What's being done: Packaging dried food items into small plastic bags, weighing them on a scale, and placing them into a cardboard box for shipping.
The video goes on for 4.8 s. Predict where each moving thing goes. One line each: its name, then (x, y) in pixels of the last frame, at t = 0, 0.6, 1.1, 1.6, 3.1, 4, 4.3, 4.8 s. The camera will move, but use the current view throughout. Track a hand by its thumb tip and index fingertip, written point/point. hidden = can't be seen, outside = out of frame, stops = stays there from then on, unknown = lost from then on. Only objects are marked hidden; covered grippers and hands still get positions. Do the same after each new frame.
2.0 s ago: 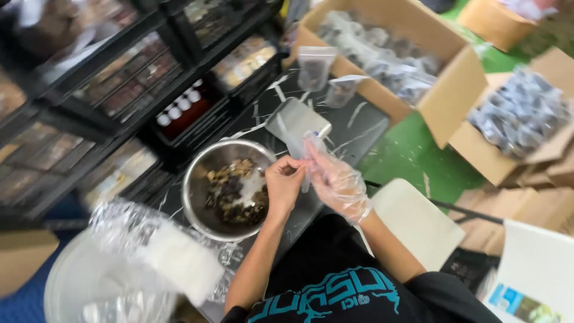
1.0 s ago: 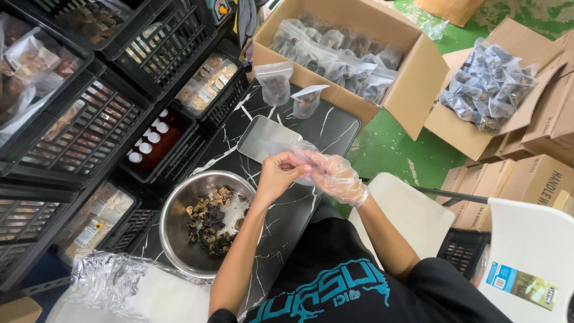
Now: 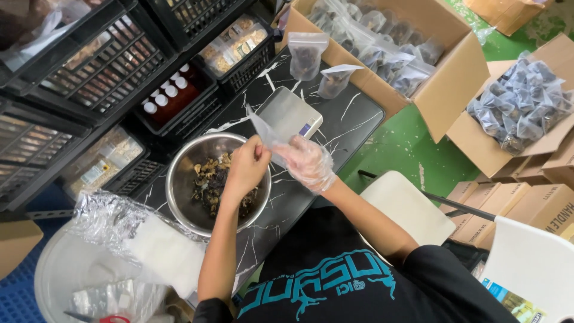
translucent plastic zip pouch: (266, 135) (219, 117) (218, 143) (215, 154) (165, 197) (185, 205) (193, 196) (177, 202)
left hand: (267, 150)/(257, 155) (261, 160)/(250, 149) (189, 148)/(188, 148) (182, 163)/(165, 155) (213, 195)/(164, 174) (208, 207)/(165, 194) (221, 199)/(173, 179) (210, 199)/(145, 195)
right hand: (289, 157)/(276, 148) (260, 137)/(251, 108) (252, 159)/(237, 134) (245, 166)/(229, 140) (187, 182)/(198, 167) (213, 180)/(199, 169) (211, 185)/(212, 176) (210, 167)/(202, 160)

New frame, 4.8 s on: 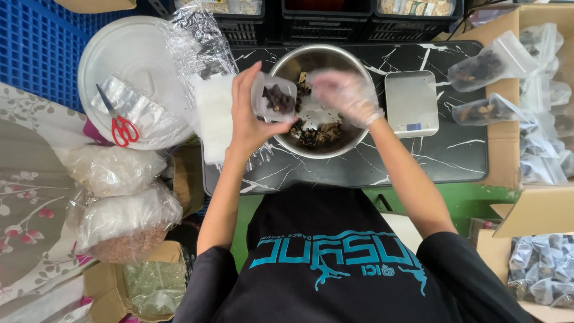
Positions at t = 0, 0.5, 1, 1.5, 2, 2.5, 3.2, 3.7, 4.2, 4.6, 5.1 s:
translucent plastic zip pouch: (274, 97) (282, 120) (287, 127) (294, 136) (296, 126) (300, 142) (280, 108) (271, 97) (254, 76) (249, 71) (251, 88)
handful of dried mushrooms: hidden (320, 118) (352, 78) (316, 84) (305, 121) (308, 138) (275, 107) (278, 103) (276, 94) (279, 90) (271, 105)
left hand: (297, 119)/(260, 67) (281, 136)/(278, 78) (280, 135)/(300, 87) (276, 100)/(327, 99) (310, 86)/(330, 82) (338, 109)/(337, 89) (232, 126)/(254, 74) (246, 99)/(263, 64) (253, 95)/(281, 62) (262, 93)/(304, 63) (239, 96)/(263, 49)
right hand: (315, 93)/(311, 80) (326, 128)/(313, 106) (351, 91)/(349, 69) (342, 89)/(331, 76) (329, 90)/(325, 90) (332, 113)/(320, 105) (323, 127)/(316, 106) (312, 135)/(306, 109) (309, 124)/(294, 97) (315, 97)/(306, 75) (300, 120)/(281, 91)

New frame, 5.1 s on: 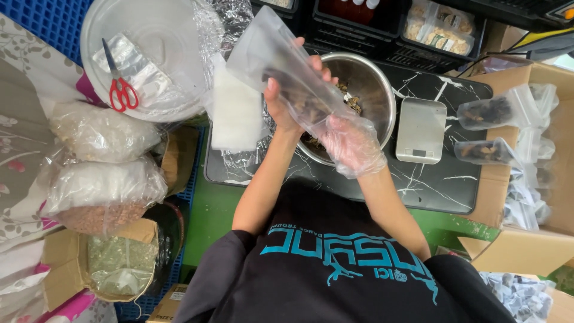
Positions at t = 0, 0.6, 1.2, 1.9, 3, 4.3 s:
translucent plastic zip pouch: (285, 75) (291, 55) (299, 55) (316, 62) (311, 65) (321, 56)
handful of dried mushrooms: (300, 97) (307, 84) (306, 62) (327, 87) (329, 96) (373, 107)
left hand: (270, 81)/(301, 40) (275, 80)/(323, 51) (270, 56)/(330, 28) (302, 75)/(340, 32) (280, 40)/(320, 38) (326, 69)/(314, 22)
right hand: (332, 118)/(314, 85) (332, 104)/(317, 69) (346, 108)/(337, 66) (369, 101)/(343, 64) (343, 119)/(338, 88) (394, 105)/(394, 95)

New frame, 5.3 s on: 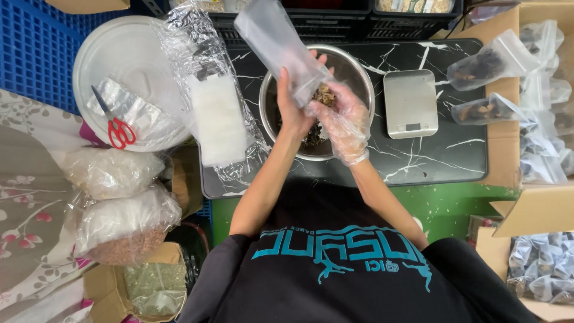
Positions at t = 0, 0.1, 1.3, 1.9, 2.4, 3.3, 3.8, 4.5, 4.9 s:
translucent plastic zip pouch: (280, 49) (281, 50) (284, 60) (241, 64) (243, 65) (253, 63) (238, 54) (260, 43) (266, 40)
left hand: (285, 71)/(311, 52) (288, 73)/(312, 54) (258, 57)/(283, 34) (207, 59)/(239, 35) (207, 60)/(242, 33) (219, 62)/(247, 41) (222, 57)/(250, 30) (252, 46)/(275, 32) (268, 42)/(267, 27)
right hand: (312, 106)/(321, 81) (316, 101)/(320, 76) (304, 93)/(293, 72) (310, 110)/(304, 94) (315, 112)/(312, 106) (287, 78)/(265, 67) (267, 87)/(245, 56) (297, 86)/(267, 63) (311, 82)/(280, 48)

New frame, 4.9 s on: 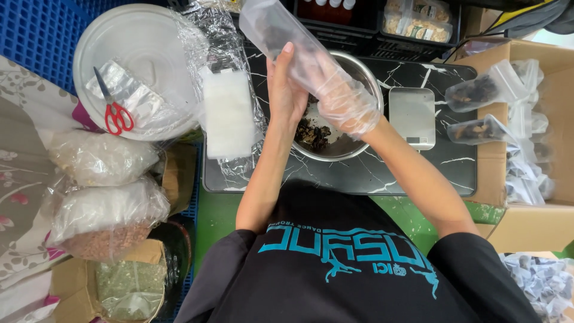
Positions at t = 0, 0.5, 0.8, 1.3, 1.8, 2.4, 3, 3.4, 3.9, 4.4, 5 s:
translucent plastic zip pouch: (287, 47) (301, 50) (303, 62) (261, 79) (262, 95) (273, 103) (275, 109) (274, 102) (278, 103) (284, 110) (297, 108)
left hand: (289, 49)/(287, 35) (278, 46)/(298, 38) (279, 60)/(296, 59) (229, 73)/(242, 74) (232, 84)/(253, 80) (249, 89)/(271, 87) (249, 94)/(272, 90) (244, 94)/(264, 86) (249, 99)/(268, 92) (253, 104)/(269, 92) (288, 116)/(279, 92)
right hand: (326, 90)/(301, 55) (336, 85)/(303, 50) (333, 69)/(320, 63) (334, 73)/(332, 75) (326, 104)/(322, 95) (299, 101)/(298, 84) (312, 109)/(313, 96) (299, 118)/(295, 100) (311, 104)/(309, 91) (301, 159)/(285, 115) (332, 171)/(314, 105)

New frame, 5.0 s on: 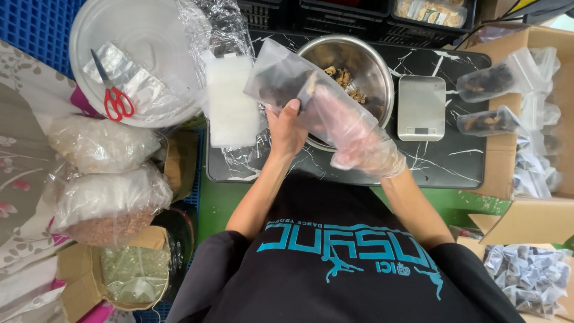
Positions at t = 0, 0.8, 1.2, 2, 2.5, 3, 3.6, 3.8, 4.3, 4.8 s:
translucent plastic zip pouch: (305, 94) (302, 88) (284, 71) (288, 67) (270, 68) (273, 78) (281, 91) (286, 93) (306, 88) (291, 79)
left hand: (294, 102)/(285, 77) (295, 94)/(308, 78) (260, 64)/(281, 52) (227, 66)/(246, 51) (224, 84)/(241, 67) (229, 90)/(234, 75) (242, 93)/(234, 78) (246, 92)/(237, 78) (265, 80)/(261, 64) (241, 70)/(252, 58)
right hand: (339, 162)/(323, 92) (332, 151)/(313, 83) (332, 102)/(307, 78) (317, 93)/(312, 64) (319, 74)/(315, 65) (338, 72)/(340, 68) (337, 101)/(336, 86) (341, 93)/(337, 74) (328, 108)/(322, 96) (342, 96)/(313, 89)

